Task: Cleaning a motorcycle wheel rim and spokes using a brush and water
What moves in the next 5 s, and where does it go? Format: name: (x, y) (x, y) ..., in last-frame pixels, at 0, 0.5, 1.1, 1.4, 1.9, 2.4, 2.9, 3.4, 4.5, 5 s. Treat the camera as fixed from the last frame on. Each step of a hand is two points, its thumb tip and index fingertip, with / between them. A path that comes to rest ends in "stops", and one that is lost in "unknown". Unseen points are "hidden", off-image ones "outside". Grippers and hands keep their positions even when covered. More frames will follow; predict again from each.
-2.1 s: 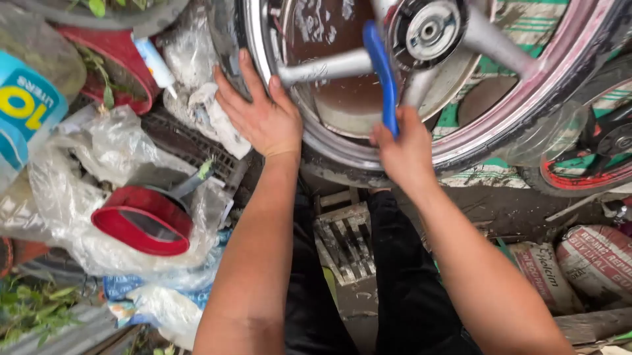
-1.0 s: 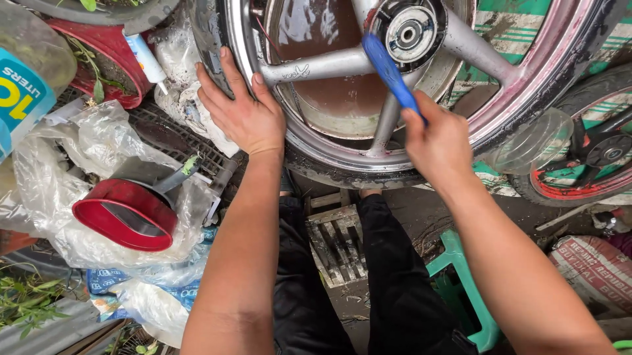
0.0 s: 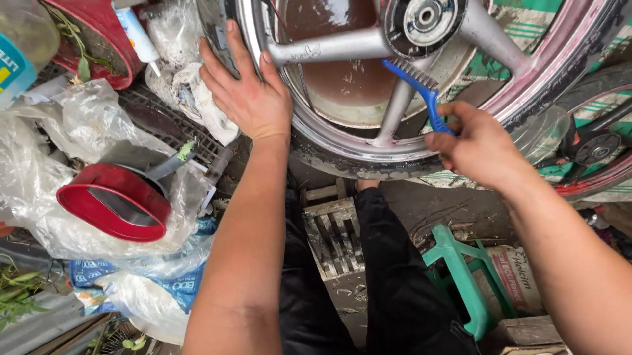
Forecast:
blue scrub brush: (428, 95) (426, 88) (423, 80) (378, 81) (401, 83) (338, 83) (318, 126) (304, 111) (343, 136) (369, 147)
left hand: (260, 54)/(227, 27) (269, 52)/(235, 26) (270, 54)/(237, 26) (270, 54)/(236, 27) (269, 53)/(233, 27) (255, 58)/(228, 26) (247, 60)/(219, 31) (234, 76)/(216, 36) (239, 57)/(206, 42) (244, 57)/(206, 47)
right hand: (429, 141)/(432, 119) (433, 99)/(430, 103) (436, 114)/(433, 103) (384, 111)/(384, 102) (412, 119)/(413, 102) (342, 105)/(350, 103) (337, 138)/(330, 131) (316, 129)/(334, 137) (356, 151)/(370, 171) (381, 159)/(396, 163)

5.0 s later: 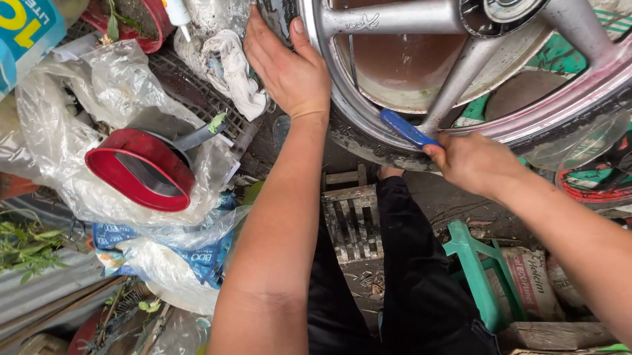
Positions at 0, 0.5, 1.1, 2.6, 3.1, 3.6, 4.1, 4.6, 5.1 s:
blue scrub brush: (413, 133) (411, 129) (355, 86) (344, 71) (369, 107) (429, 135) (439, 139) (458, 142) (448, 141)
right hand: (426, 147)/(439, 153) (423, 142)/(439, 151) (365, 103)/(379, 118) (351, 95)/(364, 110) (378, 124)/(389, 139) (444, 148)/(457, 151) (455, 152)/(473, 152) (472, 155)/(498, 167) (464, 153)/(488, 162)

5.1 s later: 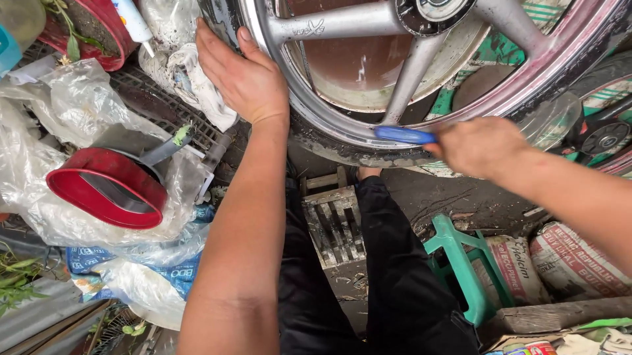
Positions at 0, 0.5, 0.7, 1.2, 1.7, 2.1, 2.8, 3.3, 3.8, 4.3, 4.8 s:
blue scrub brush: (411, 136) (394, 131) (399, 130) (417, 132) (383, 127) (368, 124) (365, 135) (335, 126) (325, 126) (314, 114) (418, 136)
silver motorcycle wheel with black tire: (438, 0) outside outside outside outside outside (434, 3) (427, 9) (423, 20) (426, 17) (428, 22)
left hand: (237, 33)/(197, 21) (238, 32)/(197, 21) (237, 32)/(197, 19) (237, 31)/(195, 20) (236, 30)/(196, 20) (234, 31)/(194, 20) (235, 29)/(194, 17) (233, 30)/(190, 16) (231, 32)/(192, 15) (229, 34)/(195, 16) (249, 21)/(193, 8)
right hand: (425, 146)/(450, 153) (406, 144)/(433, 151) (410, 142)/(450, 155) (430, 146)/(459, 154) (392, 136)/(422, 140) (377, 134)/(406, 141) (373, 150)/(387, 157) (345, 146)/(355, 152) (343, 142)/(366, 147) (325, 130)/(346, 133) (435, 157)/(444, 165)

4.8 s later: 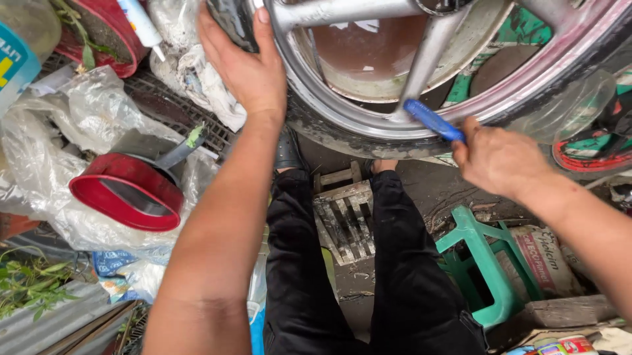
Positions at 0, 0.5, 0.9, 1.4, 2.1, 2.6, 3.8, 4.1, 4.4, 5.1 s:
blue scrub brush: (437, 124) (418, 116) (400, 107) (397, 127) (370, 121) (399, 108) (394, 111) (373, 115) (404, 124) (426, 123)
left hand: (258, 14)/(199, 6) outside (255, 41)/(217, 48) (270, 33)/(219, 47) stops
right hand: (457, 145)/(467, 152) (439, 146)/(433, 115) (422, 124)/(418, 102) (415, 138)/(431, 145) (383, 134)/(400, 141) (414, 120)/(446, 126) (407, 123)/(434, 126) (384, 123)/(411, 131) (414, 129)/(451, 143) (437, 131)/(482, 149)

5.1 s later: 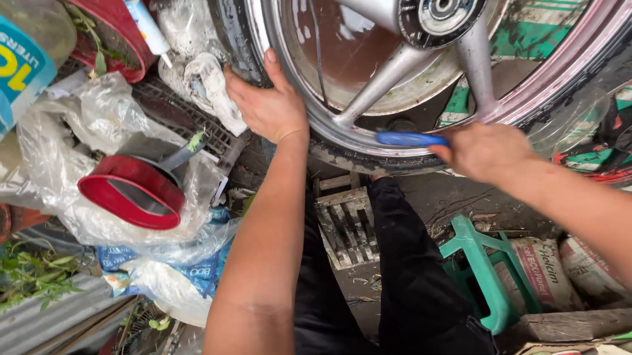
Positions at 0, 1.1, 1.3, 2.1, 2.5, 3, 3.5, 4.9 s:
blue scrub brush: (417, 140) (359, 131) (399, 141) (348, 136) (357, 153) (382, 160) (376, 153) (374, 136)
silver motorcycle wheel with black tire: (443, 5) (441, 2) (445, 3) (442, 4) (438, 12) (439, 16) (437, 17) (438, 9)
left hand: (266, 55)/(224, 67) (265, 54)/(224, 69) (269, 54)/(227, 67) (266, 54)/(222, 67) (266, 53)/(220, 65) (266, 52)/(220, 64) (265, 53)/(221, 64) (258, 32)/(207, 40)
right hand: (427, 148)/(469, 167) (367, 140)/(396, 159) (406, 149)/(440, 165) (356, 153)/(369, 169) (364, 163)/(385, 172) (389, 169)/(420, 185) (382, 160)/(424, 181) (383, 141)/(416, 156)

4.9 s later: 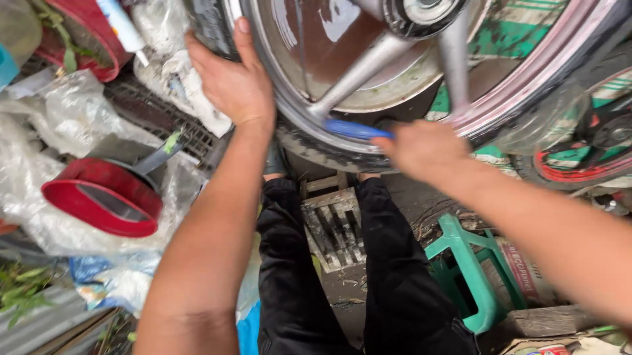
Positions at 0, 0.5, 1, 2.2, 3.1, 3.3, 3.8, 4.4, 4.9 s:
blue scrub brush: (363, 132) (425, 127) (347, 121) (393, 126) (359, 127) (320, 119) (303, 119) (314, 122) (321, 126)
silver motorcycle wheel with black tire: (426, 0) outside outside outside outside outside outside stops
left hand: (239, 23)/(185, 31) (243, 84)/(195, 92) (181, 22)/(148, 15) (224, 55)/(186, 54) (222, 54)/(186, 55) (221, 54)/(185, 52) (208, 69)/(189, 53) stops
right hand: (373, 137)/(406, 152) (435, 131)/(480, 154) (357, 131)/(391, 153) (400, 134)/(414, 131) (367, 138)/(391, 157) (327, 134)/(343, 133) (311, 134)/(333, 135) (321, 132)/(352, 158) (327, 136)/(340, 134)

